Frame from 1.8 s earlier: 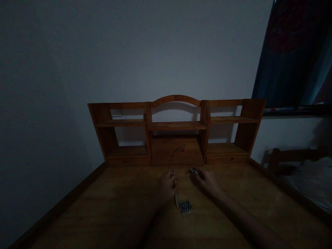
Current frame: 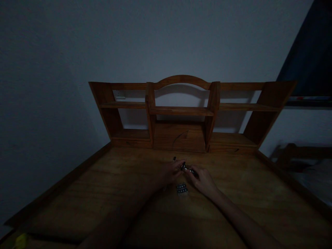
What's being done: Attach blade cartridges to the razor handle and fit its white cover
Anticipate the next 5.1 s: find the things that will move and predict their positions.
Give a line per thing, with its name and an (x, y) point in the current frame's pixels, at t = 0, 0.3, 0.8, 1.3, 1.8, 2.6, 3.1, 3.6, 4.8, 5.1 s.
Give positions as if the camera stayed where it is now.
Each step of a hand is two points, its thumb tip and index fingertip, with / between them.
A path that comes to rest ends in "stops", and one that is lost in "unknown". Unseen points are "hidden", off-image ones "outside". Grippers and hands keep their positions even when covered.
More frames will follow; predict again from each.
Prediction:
silver and black razor handle: (193, 173) (194, 173) (194, 171) (195, 170) (194, 172) (196, 170) (200, 167) (200, 168) (203, 166) (204, 168)
dark razor blade cartridge: (183, 166) (184, 165) (183, 165) (185, 162) (183, 165) (179, 163) (181, 168) (182, 169) (189, 177) (192, 196)
left hand: (182, 173)/(186, 161) (184, 170)/(185, 160) (183, 165)/(185, 165) (180, 162)/(184, 163) (183, 163)/(186, 166) (183, 164)/(183, 165) (183, 170)/(183, 169) (181, 169)/(184, 168) (184, 171)/(184, 169) (185, 182)/(184, 181)
right hand: (188, 171)/(185, 171) (188, 170)/(186, 172) (190, 169)/(186, 172) (194, 163)/(190, 171) (190, 167)/(190, 174) (195, 163)/(192, 170) (199, 160)/(193, 165) (199, 160)/(194, 163) (202, 158)/(198, 161) (201, 160)/(197, 163)

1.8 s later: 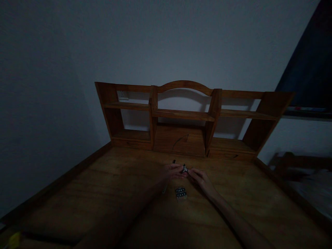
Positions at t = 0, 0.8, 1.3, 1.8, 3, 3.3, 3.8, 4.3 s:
silver and black razor handle: (193, 176) (196, 174) (200, 172) (200, 172) (203, 170) (204, 173) (204, 176) (203, 177)
dark razor blade cartridge: (184, 168) (180, 166) (181, 172) (182, 172) (185, 178) (184, 190) hidden hidden
left hand: (183, 167)/(186, 169) (183, 168)/(183, 168) (183, 174)/(183, 173) (181, 172)/(183, 172) (184, 174)/(184, 172) (185, 185)/(184, 185) (185, 194)/(185, 190) (185, 198)/(186, 195)
right hand: (190, 171)/(190, 178) (195, 167)/(192, 174) (199, 164)/(193, 169) (199, 164)/(193, 167) (202, 163)/(198, 165) (201, 164)/(196, 167) (202, 165)/(196, 168) (200, 167)/(194, 170)

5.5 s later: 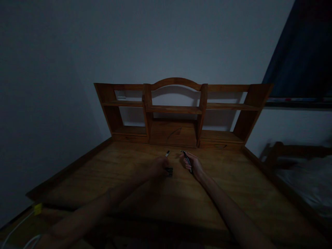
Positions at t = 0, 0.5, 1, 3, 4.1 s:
white toothbrush with dark bristles: (163, 163) (162, 161) (162, 159) (166, 154) (164, 156)
silver and black razor handle: (188, 162) (189, 159) hidden (182, 157) (184, 156)
left hand: (169, 177)/(169, 167) (164, 159)/(165, 158) (163, 161)/(166, 159) (167, 155)/(170, 156) (166, 153)/(168, 160)

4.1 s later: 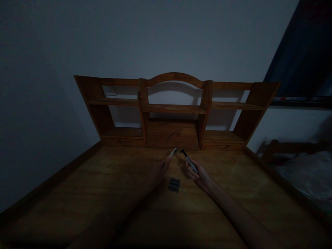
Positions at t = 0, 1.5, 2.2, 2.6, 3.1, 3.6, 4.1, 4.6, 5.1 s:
white toothbrush with dark bristles: (167, 162) (167, 156) (171, 156) stops
left hand: (170, 159)/(171, 167) (169, 160)/(170, 162) (171, 159)/(173, 156) stops

